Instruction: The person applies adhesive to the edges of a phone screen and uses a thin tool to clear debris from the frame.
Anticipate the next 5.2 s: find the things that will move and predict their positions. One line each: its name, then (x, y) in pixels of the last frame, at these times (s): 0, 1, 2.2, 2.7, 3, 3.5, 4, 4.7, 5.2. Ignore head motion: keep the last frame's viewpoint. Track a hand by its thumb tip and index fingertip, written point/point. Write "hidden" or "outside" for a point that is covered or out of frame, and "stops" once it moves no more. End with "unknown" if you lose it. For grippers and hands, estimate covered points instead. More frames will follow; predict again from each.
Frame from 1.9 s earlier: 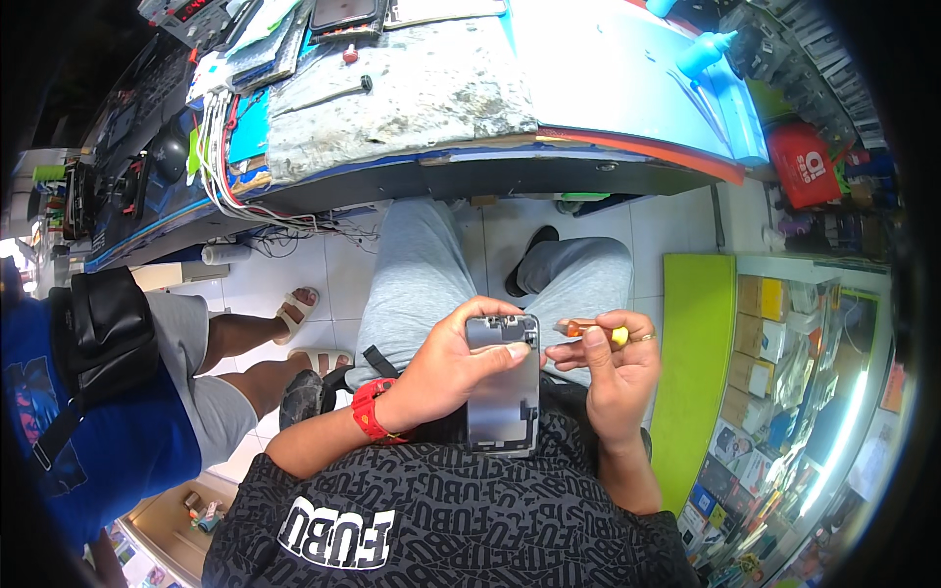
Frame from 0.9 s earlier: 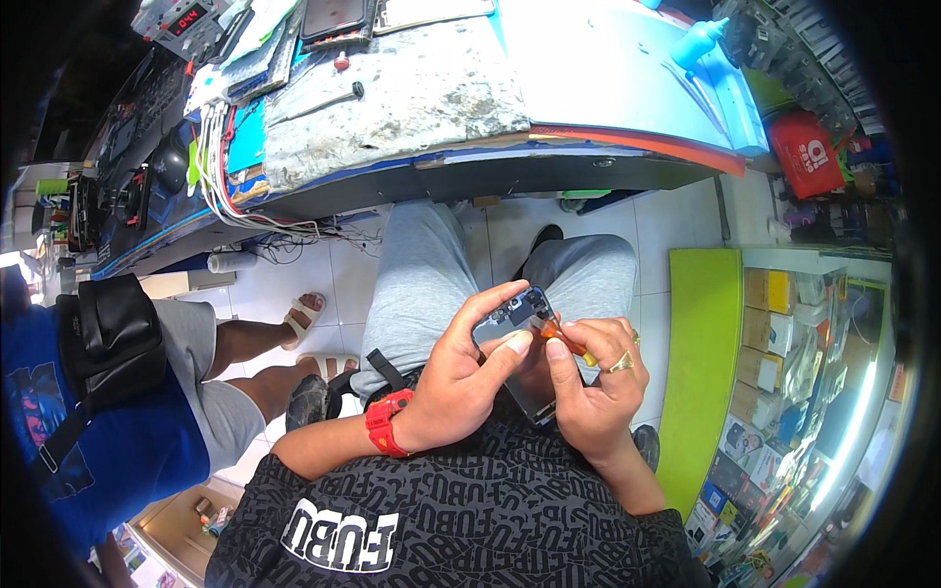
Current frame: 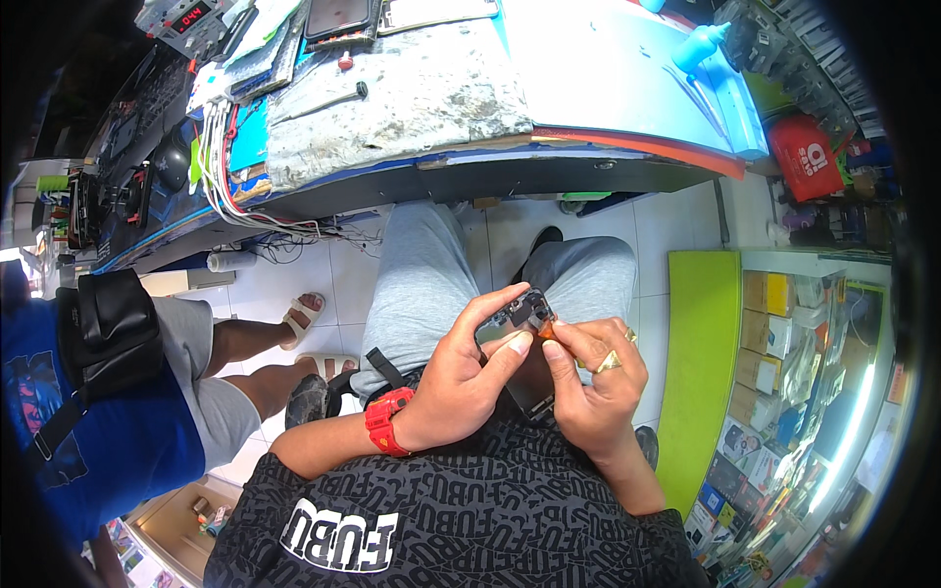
phone screen assembly: (525, 357) (524, 355) (523, 357) (524, 356) (520, 348) (520, 346) (520, 345) (520, 341) (514, 326)
orange precision screwdriver with yellow cap: (551, 334) (544, 333) (539, 335) stops

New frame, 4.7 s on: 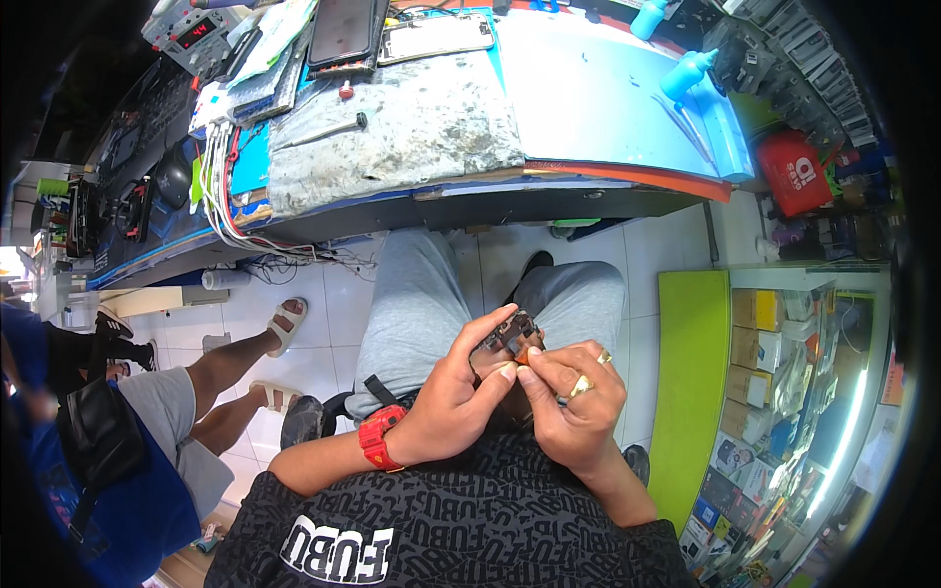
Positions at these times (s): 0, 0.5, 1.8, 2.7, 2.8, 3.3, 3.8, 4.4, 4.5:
phone screen assembly: (512, 367) (506, 353) stops

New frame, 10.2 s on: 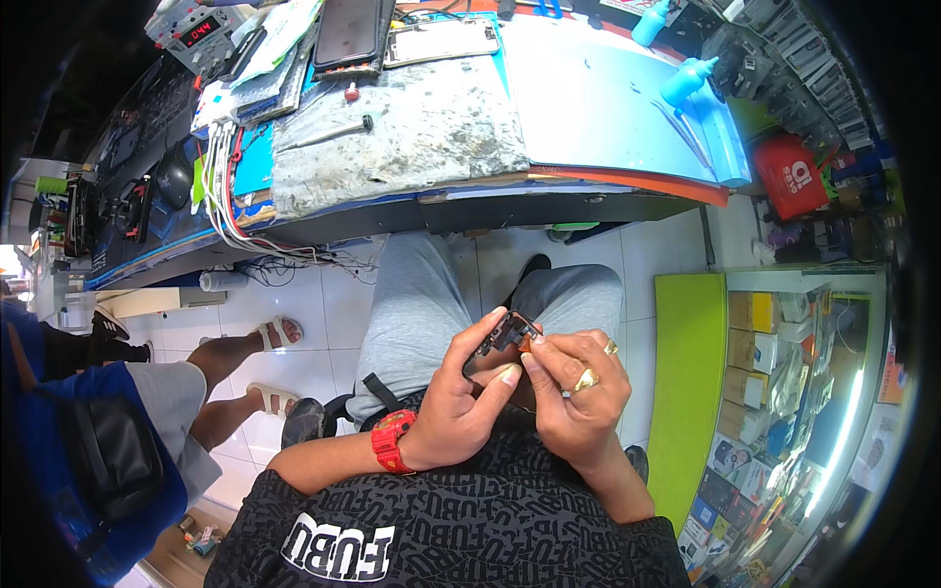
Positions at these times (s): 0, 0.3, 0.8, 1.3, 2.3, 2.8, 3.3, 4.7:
right hand: (528, 356)/(532, 343) (524, 359)/(528, 347) (524, 360)/(529, 347) (521, 365)/(526, 350) (522, 365)/(526, 349) (521, 367)/(526, 354) (519, 369)/(523, 352) (515, 369)/(519, 358)

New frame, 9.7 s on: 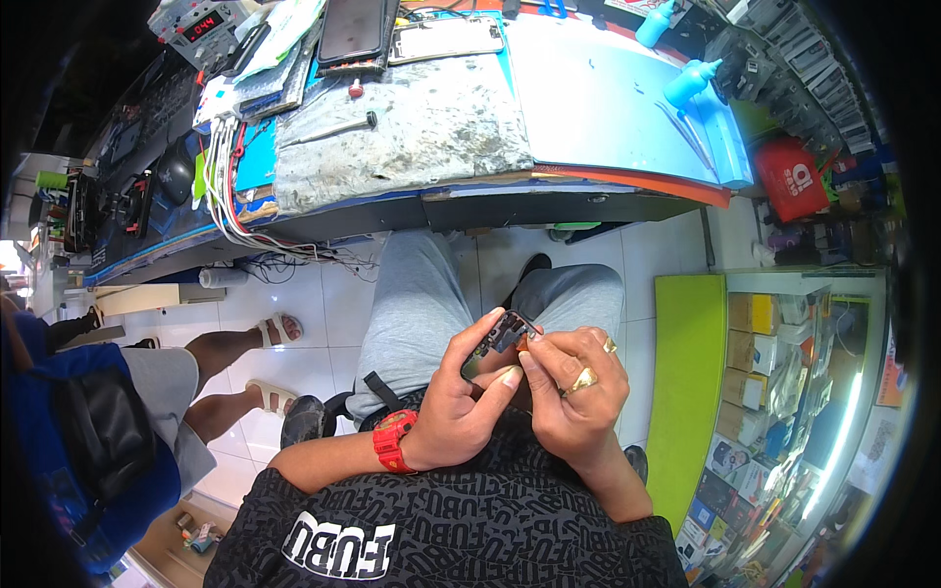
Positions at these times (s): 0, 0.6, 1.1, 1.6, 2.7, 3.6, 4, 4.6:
left hand: (510, 380)/(498, 309) (509, 381)/(496, 311) (504, 369)/(486, 294) (504, 363)/(491, 289) (508, 373)/(496, 298) (511, 380)/(505, 308) stops
right hand: (525, 356)/(532, 342) (525, 356)/(531, 345) (534, 369)/(537, 350) (537, 377)/(541, 352) (538, 361)/(542, 343) stops

